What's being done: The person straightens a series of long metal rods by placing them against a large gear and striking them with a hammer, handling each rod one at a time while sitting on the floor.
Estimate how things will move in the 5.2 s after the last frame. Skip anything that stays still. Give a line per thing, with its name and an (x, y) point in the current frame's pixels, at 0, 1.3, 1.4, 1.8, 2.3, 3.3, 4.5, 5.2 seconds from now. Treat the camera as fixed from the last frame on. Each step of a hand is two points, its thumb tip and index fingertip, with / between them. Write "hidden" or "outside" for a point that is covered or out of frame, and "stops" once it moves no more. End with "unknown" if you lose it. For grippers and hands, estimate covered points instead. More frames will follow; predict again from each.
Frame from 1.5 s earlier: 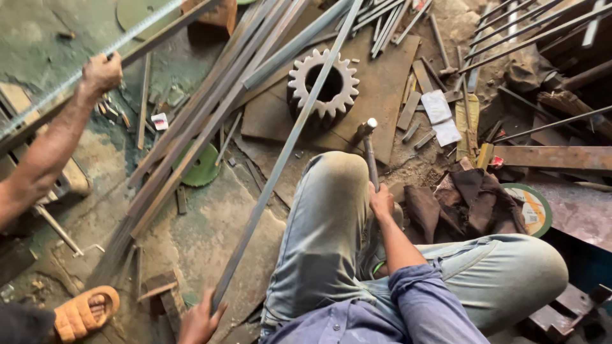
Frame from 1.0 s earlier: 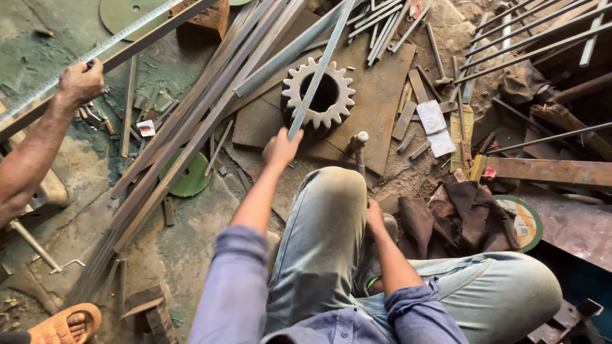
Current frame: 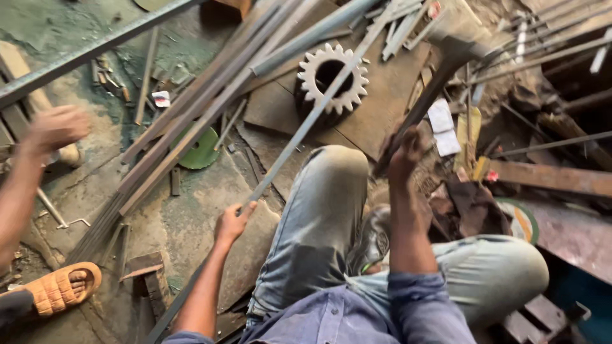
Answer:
long grey metal angle rod: (292, 145) (318, 127) (332, 114) (373, 59) (369, 63) (370, 59) (389, 53) (605, 102)
metal-headed hammer: (430, 91) (398, 126) (390, 149) (375, 164) (383, 173) (407, 157) (405, 153) (448, 150)
left hand: (256, 204)/(243, 217) (224, 262)/(212, 278) (247, 230)/(238, 241) (312, 152)/(308, 122) (298, 168)/(291, 145) (284, 180)/(272, 156) (320, 144)/(321, 157) (582, 152)/outside
right hand: (415, 132)/(401, 131) (390, 151)/(382, 155) (387, 167)/(381, 169) (368, 185)/(371, 184) (371, 177)/(371, 184) (416, 149)/(428, 138) (410, 146)/(413, 148) (528, 144)/(548, 170)

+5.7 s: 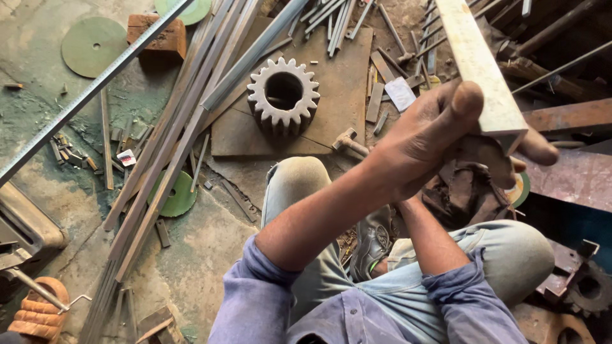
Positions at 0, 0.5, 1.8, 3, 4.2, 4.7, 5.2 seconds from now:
long grey metal angle rod: (478, 65) (468, 60) (295, 97) (281, 133) (447, 113) (453, 98) (435, 96)
metal-headed hammer: (358, 148) (356, 149) (455, 91) (350, 138) (351, 154) stops
left hand: (457, 102)/(498, 126) (453, 89)/(490, 111) (276, 165)/(271, 182) (253, 245)/(250, 256) (430, 184)/(484, 87) (444, 145)/(490, 133) (405, 124)/(445, 139)
right hand: (395, 140)/(416, 138) (393, 153)/(377, 145) (371, 105)/(362, 92) (358, 160)/(352, 173) (347, 189)/(357, 179) (350, 189)/(358, 182) (351, 189)/(357, 187)

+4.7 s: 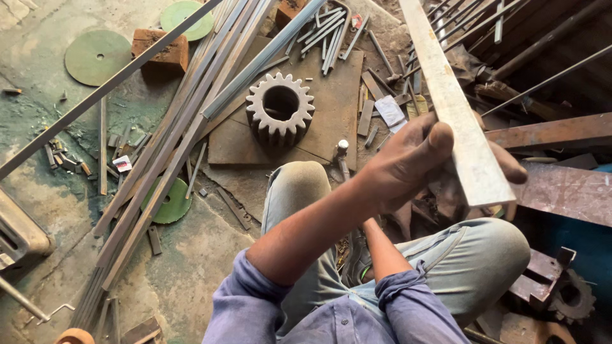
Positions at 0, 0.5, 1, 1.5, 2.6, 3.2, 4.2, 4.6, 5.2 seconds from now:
long grey metal angle rod: (447, 96) (430, 98) (265, 137) (262, 117) (267, 177) (229, 165) (232, 184) (249, 210) (253, 196)
metal-headed hammer: (343, 164) (345, 164) (346, 169) (347, 168) (331, 91) (323, 137) (323, 125) (323, 130) (323, 138)
left hand: (441, 132)/(478, 129) (404, 120)/(438, 138) (227, 286)/(213, 273) (241, 220)/(229, 217) (259, 215)/(254, 225) (226, 188)/(212, 195) (224, 209)/(216, 196) (201, 316)/(182, 320) (258, 187)/(249, 198)
right hand: (342, 196)/(350, 190) (343, 196)/(349, 194) (343, 194)/(348, 194) (340, 192)/(347, 194) (338, 123)/(349, 121) (337, 158)/(343, 163) (341, 156)/(341, 155) (337, 152)/(340, 164) (337, 162)/(338, 164)

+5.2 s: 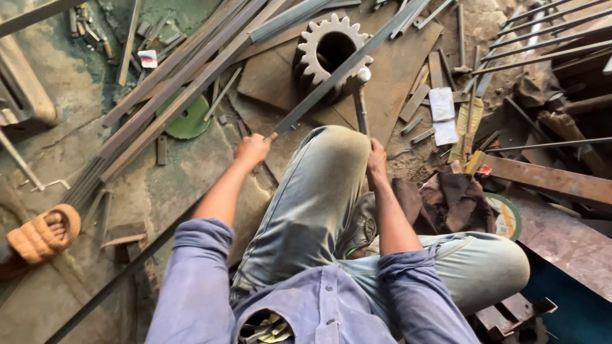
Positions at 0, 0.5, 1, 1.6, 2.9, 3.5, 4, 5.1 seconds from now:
long grey metal angle rod: (268, 140) (221, 170) (214, 187) (270, 119) (354, 54) (346, 57) (350, 75) outside
metal-headed hammer: (361, 107) (420, 63) (424, 40) (374, 103) (382, 136) (381, 137) (382, 136) (378, 142)
left hand: (276, 133)/(263, 140) (219, 174)/(206, 185) (212, 192)/(200, 211) (260, 140)/(249, 142) (287, 143)/(282, 110) (244, 158)/(244, 137) (289, 156)/(285, 156) outside
right hand: (365, 138)/(364, 140) (413, 108)/(400, 116) (448, 37)/(442, 26) (372, 134)/(371, 142) (375, 150)/(372, 163) (374, 152)/(371, 165) (374, 153)/(370, 166) (375, 163)/(370, 171)

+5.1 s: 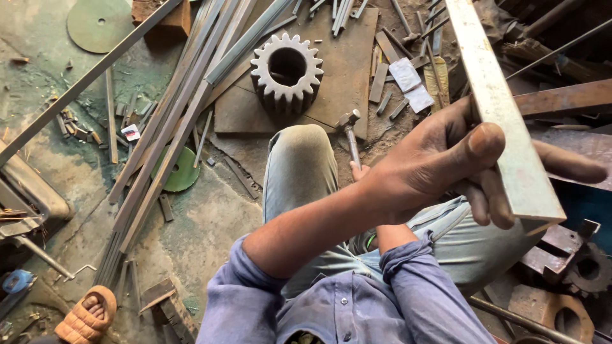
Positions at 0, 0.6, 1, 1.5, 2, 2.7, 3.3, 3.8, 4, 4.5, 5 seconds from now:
long grey metal angle rod: (495, 100) (314, 88) (296, 86) (314, 57) (322, 36) (328, 28) (330, 29) (317, 32) (326, 30) (335, 24) (333, 28)
metal-headed hammer: (353, 145) (355, 131) (352, 144) (351, 148) (350, 149) (350, 149) (351, 148) (351, 149) (354, 149) (355, 154) (355, 154)
left hand: (475, 133)/(515, 127) (303, 169)/(309, 179) (270, 182)/(258, 185) (292, 134)/(284, 150) (292, 132)/(285, 148) (288, 142)/(282, 142) (289, 137)/(277, 144) (297, 135)/(284, 141) (300, 136)/(287, 140) (294, 138)/(285, 144) (294, 138)/(285, 144)

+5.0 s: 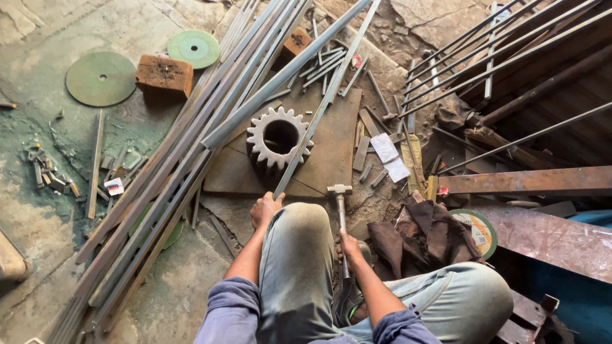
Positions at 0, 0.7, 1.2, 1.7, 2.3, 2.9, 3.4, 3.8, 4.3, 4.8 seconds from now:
long grey metal angle rod: (327, 97) (283, 145) (282, 156) (255, 188) (246, 202) (243, 210) (229, 233) (227, 235) (264, 170) (231, 201)
metal-headed hammer: (341, 212) (338, 176) (308, 156) (298, 146) (334, 139) (299, 156) (300, 150) (313, 169) (309, 180) (332, 148)
left hand: (284, 195)/(273, 199) (235, 251)/(224, 253) (230, 249)/(217, 245) (200, 317)/(186, 311) (256, 203)/(239, 196) (261, 192)/(250, 200) (230, 245)/(217, 252) (235, 232)/(220, 241) (260, 185)/(248, 185) (244, 193)/(231, 194)
right hand: (341, 225)/(336, 239) (342, 205)/(340, 215) (324, 176)/(324, 174) (318, 169)/(320, 166) (342, 186)/(333, 178) (313, 171)/(315, 176) (318, 168)/(317, 171) (328, 201)/(329, 197) (320, 219)/(316, 216) (342, 193)/(337, 204)

